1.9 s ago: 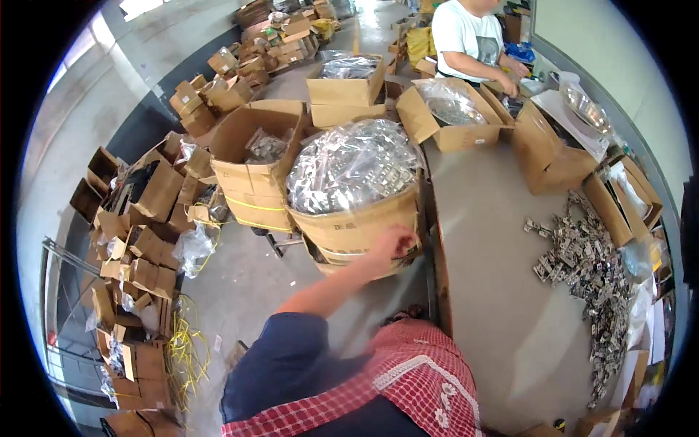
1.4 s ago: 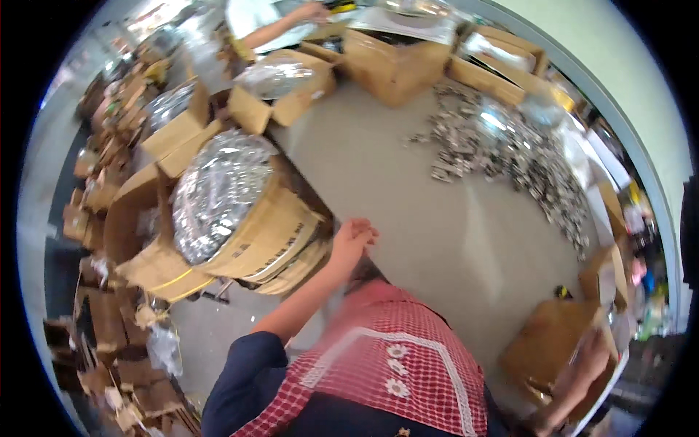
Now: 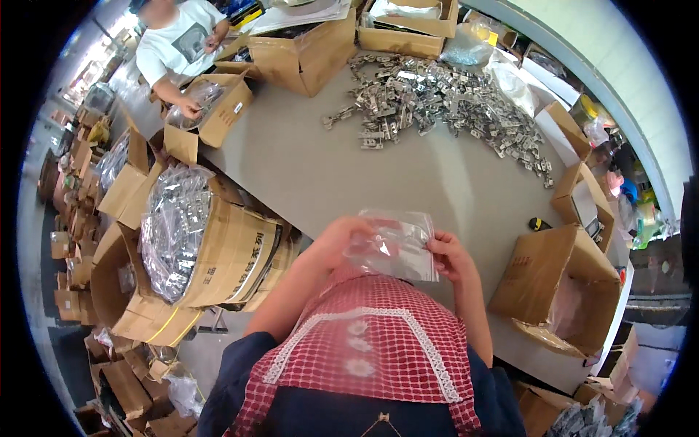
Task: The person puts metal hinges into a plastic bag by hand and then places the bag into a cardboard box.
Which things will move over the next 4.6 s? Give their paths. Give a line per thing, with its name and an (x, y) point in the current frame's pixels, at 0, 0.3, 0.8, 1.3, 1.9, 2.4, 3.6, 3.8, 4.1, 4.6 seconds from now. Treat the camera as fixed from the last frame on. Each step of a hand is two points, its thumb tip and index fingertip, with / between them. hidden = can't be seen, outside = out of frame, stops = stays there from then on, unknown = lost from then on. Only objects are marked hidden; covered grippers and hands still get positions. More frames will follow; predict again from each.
clear plastic zip bag: (393, 245) (386, 251) (380, 252) (360, 246) (373, 242) (373, 239) (302, 187) (312, 185) (330, 187) (331, 188)
silver metal hinge: hidden hidden hidden hidden hidden hidden hidden hidden (405, 179) (394, 203)
left hand: (374, 230)/(393, 222) (392, 231)/(388, 203) (400, 238)/(399, 228) (404, 251)/(398, 245) (412, 248)/(410, 261) (404, 252)/(401, 253) (316, 214)/(314, 214) (321, 214)/(320, 213) (331, 219)/(332, 212) (337, 219)/(334, 213)
right hand: (431, 243)/(420, 237) (406, 255)/(406, 253) (418, 256)/(413, 256) (408, 260)/(412, 259) (407, 261)/(406, 263) (412, 253)/(410, 255) (389, 132)/(392, 141) (403, 149)/(406, 155) (452, 172)/(454, 175) (400, 218)/(413, 220)

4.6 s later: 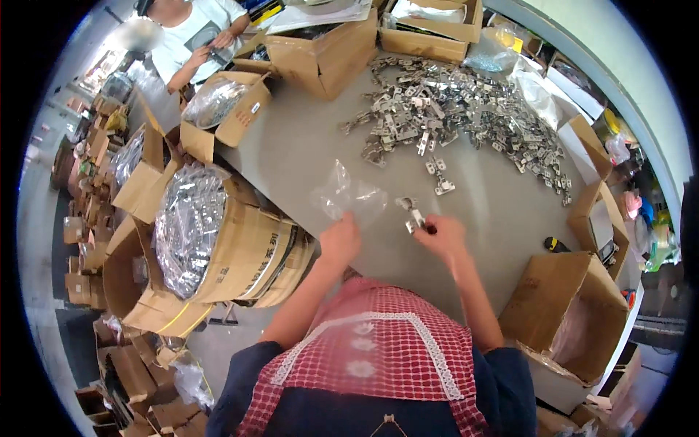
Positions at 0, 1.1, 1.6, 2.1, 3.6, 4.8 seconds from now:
clear plastic zip bag: (349, 196) (385, 203) (387, 209) (387, 206) (382, 207) (386, 211)
silver metal hinge: (412, 215) (387, 201) (386, 204) (387, 199) (378, 192) (381, 198)
silver metal hinge: (439, 176) (439, 176) (443, 184) (405, 248) (384, 202) (388, 209)
silver metal hinge: hidden hidden hidden hidden (429, 148) (402, 228)
left hand: (354, 227)/(351, 221) (378, 242)/(373, 232) (372, 242)/(364, 237) (382, 245)/(375, 241) (376, 249)/(368, 245) (387, 253)/(382, 250)
right hand: (417, 231)/(430, 233) (418, 231)/(417, 216) (448, 192)/(455, 197) (425, 246)/(423, 255) (437, 158)/(437, 164) (410, 244)/(407, 251)

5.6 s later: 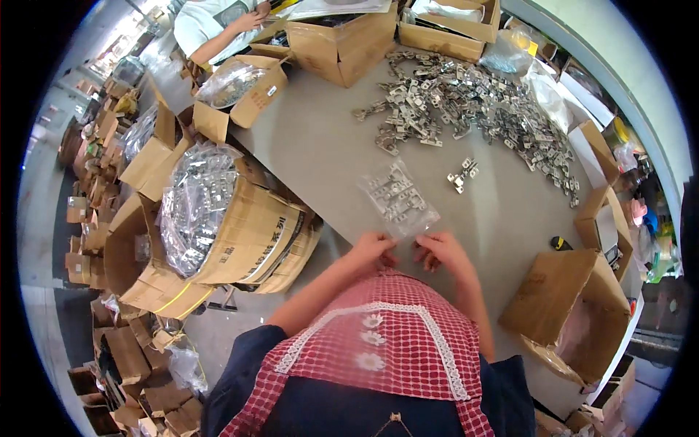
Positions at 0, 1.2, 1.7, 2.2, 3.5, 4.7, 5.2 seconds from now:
clear plastic zip bag: (399, 200) (387, 216) (115, 234) (127, 261) hidden hidden hidden
left hand: (396, 241)/(395, 247) (366, 232)/(367, 235) (121, 251)/(125, 252) (263, 198)/(268, 197) (405, 201)/(416, 181) (426, 243)/(419, 252) (402, 228)/(395, 227)
right hand: (420, 238)/(418, 247) (448, 224)/(449, 229) (507, 207)/(509, 197) (527, 217)/(531, 203) (424, 236)/(415, 236) (425, 253)/(427, 259) (444, 230)/(450, 221)

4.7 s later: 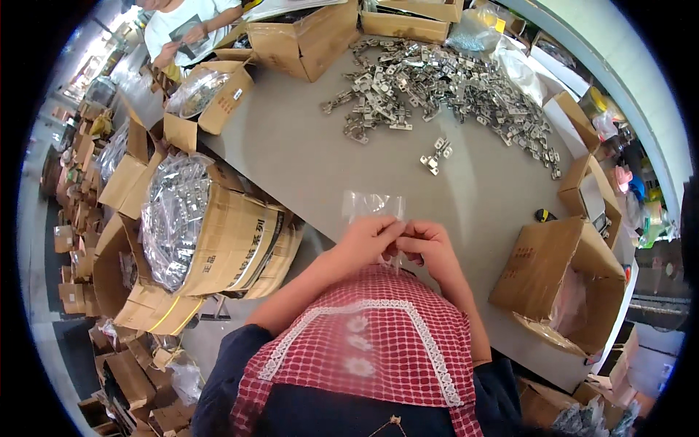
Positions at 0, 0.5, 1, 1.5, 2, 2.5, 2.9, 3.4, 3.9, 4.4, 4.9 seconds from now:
clear plastic zip bag: (374, 215) (388, 200) (374, 179) (347, 177) (359, 172) (369, 170) (373, 168) (337, 176) (332, 167) (334, 179) (335, 181)
silver metal hinge: (436, 155) (436, 155) (436, 155) (450, 150) (393, 214) (389, 208) (386, 174) (349, 181) (337, 167) (336, 174) (338, 178)
silver metal hinge: hidden hidden hidden hidden hidden hidden hidden (423, 122) (402, 161) (374, 228) (441, 177)
left hand: (403, 229)/(398, 239) (377, 216)/(370, 215) (363, 218)/(357, 209) (341, 218)/(346, 200) (364, 213)/(362, 204) (364, 212)/(370, 195) (375, 206)/(377, 193) (349, 211)/(339, 200) (339, 193)/(329, 187) (337, 213)/(330, 211) (335, 220)/(327, 218)
right hand: (403, 239)/(406, 245) (421, 213)/(426, 204) (401, 183)/(397, 176) (439, 167)/(444, 169) (403, 214)/(405, 223) (404, 207)/(406, 215) (400, 191)/(397, 197) (407, 132)/(412, 133) (410, 172)/(414, 178) (389, 221)/(390, 221) (427, 200)/(441, 205)

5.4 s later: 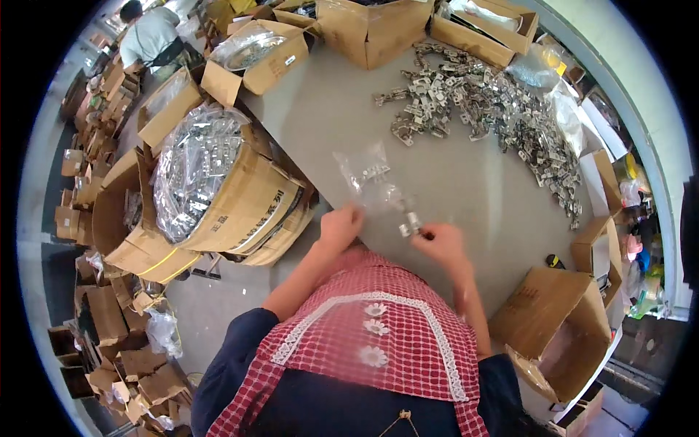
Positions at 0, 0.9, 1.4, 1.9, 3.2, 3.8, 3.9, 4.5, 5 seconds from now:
silver metal hinge: (374, 173) (366, 169) (362, 166) (365, 169) (363, 165) (365, 163) (363, 165) (366, 159) (362, 159)
silver metal hinge: (407, 216) (376, 187) (373, 176) (369, 184) (362, 188) (367, 180) (366, 182) (371, 170) (366, 171)
left hand: (361, 213)/(352, 215) (365, 214)/(358, 213) (367, 208)/(359, 209) (367, 222)/(360, 219) (347, 177)/(341, 169) (353, 211)/(351, 200) (355, 227)/(352, 216) (367, 221)/(361, 216) (355, 223)/(347, 219)
right hand: (415, 237)/(423, 237) (384, 226)/(375, 209) (378, 215)/(367, 191) (377, 229)/(366, 210) (372, 228)/(365, 213) (369, 223)/(366, 207) (369, 226)/(364, 210) (369, 212)/(366, 189) (437, 125)/(448, 128)

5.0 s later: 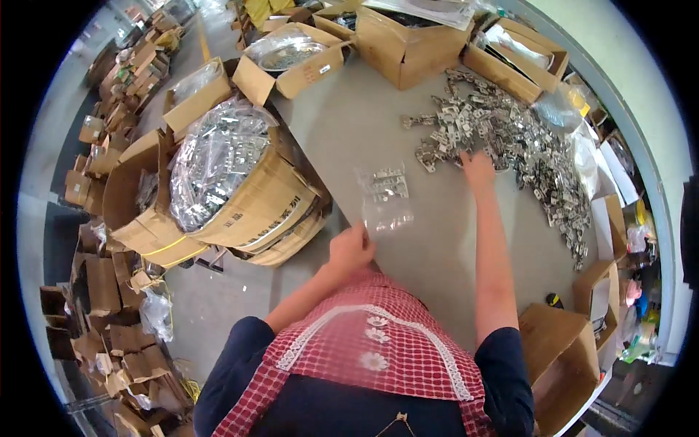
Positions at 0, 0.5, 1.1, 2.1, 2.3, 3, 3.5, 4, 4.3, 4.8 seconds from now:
clear plastic zip bag: (386, 197) (388, 199) (397, 207) (391, 211) (392, 210) (392, 208) (246, 213) (135, 193) (135, 193) hidden
silver metal hinge: (467, 154) (447, 214) (405, 227) (395, 215) (395, 214) (396, 216) hidden hidden hidden hidden
left hand: (370, 240)/(363, 235) (375, 240)/(370, 235) (395, 256)/(390, 248) (385, 255)/(381, 257) (386, 245)/(387, 253) (383, 246)/(383, 249) (219, 186)/(216, 199) (192, 182)/(197, 178) (288, 188)/(294, 184) (388, 216)/(390, 204)
right hand: (462, 156)/(473, 160) (464, 220)/(464, 224) (409, 239)/(405, 239) (429, 227)/(428, 235) (430, 229)/(425, 239) (397, 242)/(395, 246) (534, 278)/(535, 271) (555, 308)/(559, 302) (563, 316)/(567, 311) (566, 356)/(570, 350)

